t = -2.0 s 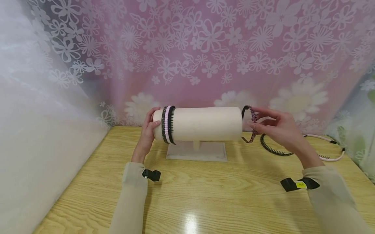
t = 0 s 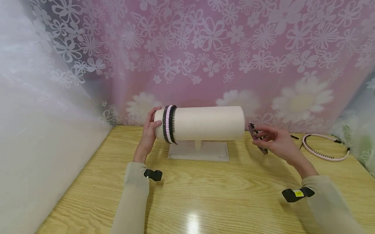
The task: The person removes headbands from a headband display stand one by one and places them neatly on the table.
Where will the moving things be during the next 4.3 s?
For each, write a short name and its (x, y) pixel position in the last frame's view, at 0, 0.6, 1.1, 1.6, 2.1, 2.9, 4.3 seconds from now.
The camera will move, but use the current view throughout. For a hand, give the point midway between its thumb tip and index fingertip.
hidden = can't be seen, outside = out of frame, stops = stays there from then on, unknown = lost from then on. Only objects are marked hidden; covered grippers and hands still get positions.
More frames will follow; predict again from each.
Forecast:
purple patterned headband: (257, 138) (251, 136) (248, 143) (250, 146) (251, 149) (247, 142) (243, 146)
right hand: (257, 136) (249, 139) (246, 147) (245, 153) (254, 160) (248, 150) (262, 129)

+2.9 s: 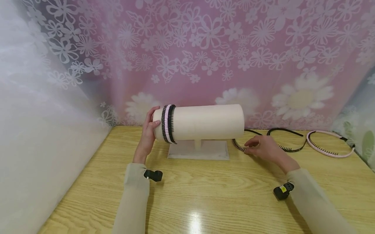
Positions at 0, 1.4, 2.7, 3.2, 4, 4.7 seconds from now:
purple patterned headband: (246, 141) (255, 141) stops
right hand: (249, 148) (261, 128) (235, 112) (220, 110) (193, 112) (177, 114)

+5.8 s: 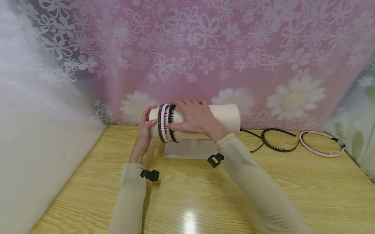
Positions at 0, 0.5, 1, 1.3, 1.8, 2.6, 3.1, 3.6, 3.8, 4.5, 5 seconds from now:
black toothed headband: (171, 122) (174, 122) (176, 122) (179, 123) (183, 123) (190, 123) (195, 122) (200, 123) (202, 122) (209, 123) (215, 122)
right hand: (173, 114) (175, 115) (176, 115) (180, 116) (185, 116) (192, 116) (197, 115) (202, 116) (204, 116) (211, 115) (217, 116)

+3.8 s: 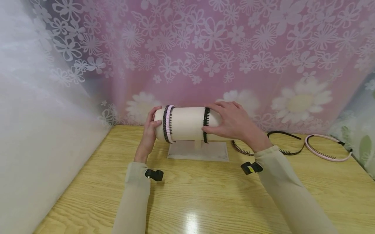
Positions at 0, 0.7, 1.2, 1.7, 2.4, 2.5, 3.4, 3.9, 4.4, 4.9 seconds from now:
black toothed headband: (206, 124) (214, 124) (219, 124) (226, 123) (231, 123) (233, 123) (241, 123) stops
right hand: (208, 117) (215, 117) (222, 117) (227, 118) (233, 118) (234, 118) (241, 117) (244, 118) stops

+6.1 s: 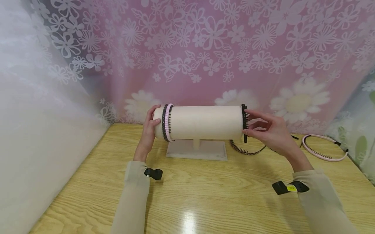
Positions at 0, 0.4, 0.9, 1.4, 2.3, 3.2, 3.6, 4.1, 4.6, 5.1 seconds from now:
black toothed headband: (245, 123) (249, 124) (259, 130) (266, 137) (277, 151) (287, 160) (295, 167) (303, 171) (310, 172) (317, 172)
right hand: (248, 121) (252, 124) (261, 129) (267, 137) (277, 152) (288, 167) (294, 174) (300, 178) (308, 181) (318, 182)

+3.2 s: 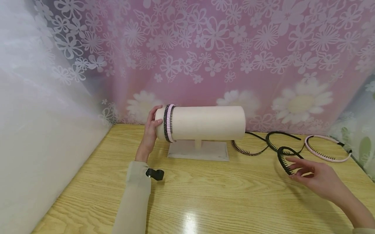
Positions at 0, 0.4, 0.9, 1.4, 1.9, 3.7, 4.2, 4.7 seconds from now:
black toothed headband: (289, 161) (298, 168) (306, 172) (313, 173) (320, 173) hidden hidden (338, 175)
right hand: (290, 168) (296, 175) (302, 179) (310, 182) (320, 183) unknown

